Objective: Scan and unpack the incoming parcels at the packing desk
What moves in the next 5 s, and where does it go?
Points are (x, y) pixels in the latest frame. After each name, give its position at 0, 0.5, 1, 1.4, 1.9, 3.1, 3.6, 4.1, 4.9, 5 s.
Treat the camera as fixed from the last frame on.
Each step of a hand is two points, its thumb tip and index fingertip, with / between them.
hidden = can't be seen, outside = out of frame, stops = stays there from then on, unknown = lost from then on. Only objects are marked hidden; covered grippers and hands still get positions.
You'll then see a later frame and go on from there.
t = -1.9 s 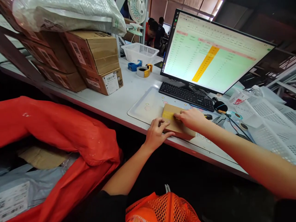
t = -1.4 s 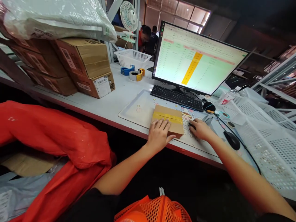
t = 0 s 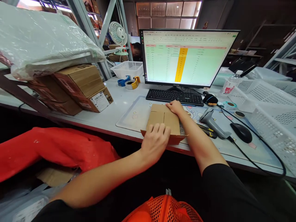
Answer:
brown cardboard box with yellow tape: (164, 123) (164, 124) (164, 126) (170, 126) (156, 123) hidden hidden hidden hidden hidden
flat white and peach beauty product box: hidden hidden (169, 130) (169, 130) (146, 122) hidden hidden (174, 109) (181, 102) (181, 102)
left hand: (163, 135)/(164, 133) (153, 125)/(160, 123) (158, 121)/(160, 119) (167, 125)/(160, 127) (134, 115)/(150, 114) unknown
right hand: (166, 104)/(168, 108) (163, 109)/(163, 112) (170, 118)/(174, 121) (193, 124)/(193, 126) (152, 98)/(159, 104) unknown

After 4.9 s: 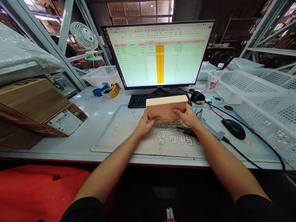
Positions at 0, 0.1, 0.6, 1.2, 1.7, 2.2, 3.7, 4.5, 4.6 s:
flat white and peach beauty product box: (166, 107) (167, 107) (166, 113) (165, 112) (164, 107) (163, 107) (154, 108) (151, 109) (151, 110)
grey handheld barcode scanner: (209, 126) (209, 126) (209, 126) (209, 126) (209, 126) (209, 126) (196, 118) (178, 126) (182, 123)
left hand: (160, 117)/(155, 107) (160, 117)/(155, 109) (155, 111)/(157, 113) (152, 109)/(157, 113) (156, 114)/(156, 109) (152, 115)/(154, 108) (137, 105)/(141, 111) stops
right hand: (173, 110)/(173, 100) (173, 110)/(173, 100) (179, 103)/(179, 111) (177, 105)/(178, 110) (177, 107)/(175, 104) (176, 112)/(176, 97) (190, 110)/(193, 106) (177, 139)/(180, 133) (179, 132)/(182, 127)

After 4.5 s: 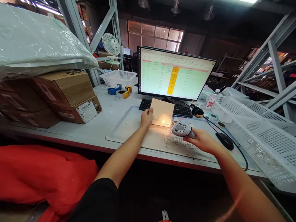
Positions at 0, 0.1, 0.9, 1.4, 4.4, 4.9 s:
grey handheld barcode scanner: (184, 130) (186, 128) (197, 128) (202, 132) stops
left hand: (152, 107)/(154, 113) (151, 108)/(153, 113) (153, 108)/(153, 115) (155, 111)/(156, 116) outside outside
right hand: (184, 138)/(185, 136) (185, 135)/(186, 132) (199, 132)/(201, 127) (220, 138)/(220, 134) unknown

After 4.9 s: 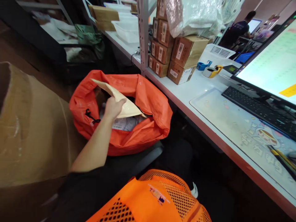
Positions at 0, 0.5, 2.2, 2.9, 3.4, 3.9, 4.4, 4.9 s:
yellow and black utility knife: (283, 160) (283, 160) (283, 160) (283, 160) (283, 160) (282, 154) outside outside
tan padded mailer envelope: (121, 102) (235, 97) (231, 112) (206, 113) (214, 110) (214, 110) (218, 111) (256, 106)
left hand: (128, 100)/(125, 99) (218, 130)/(224, 128) (228, 103)/(221, 93) (201, 96)/(197, 91) unknown

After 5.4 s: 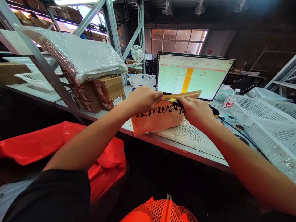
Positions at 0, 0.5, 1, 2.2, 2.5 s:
yellow and black utility knife: (178, 102) (198, 121) hidden (205, 136) (205, 136)
tan padded mailer envelope: (160, 114) (159, 116) (160, 120) (159, 126) (157, 127)
left hand: (162, 99)/(158, 99) (155, 97)/(152, 96) (172, 101)/(169, 106) (158, 113)/(154, 109) (164, 116)/(157, 111)
right hand: (183, 106)/(177, 103) (199, 122)/(203, 121) (183, 112)/(181, 103) (187, 138)/(190, 140) (183, 142)/(183, 141)

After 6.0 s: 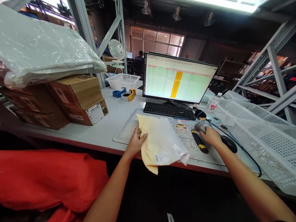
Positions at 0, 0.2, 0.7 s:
right hand: (200, 132)/(204, 130) (195, 126)/(198, 124) (177, 120)/(180, 115)

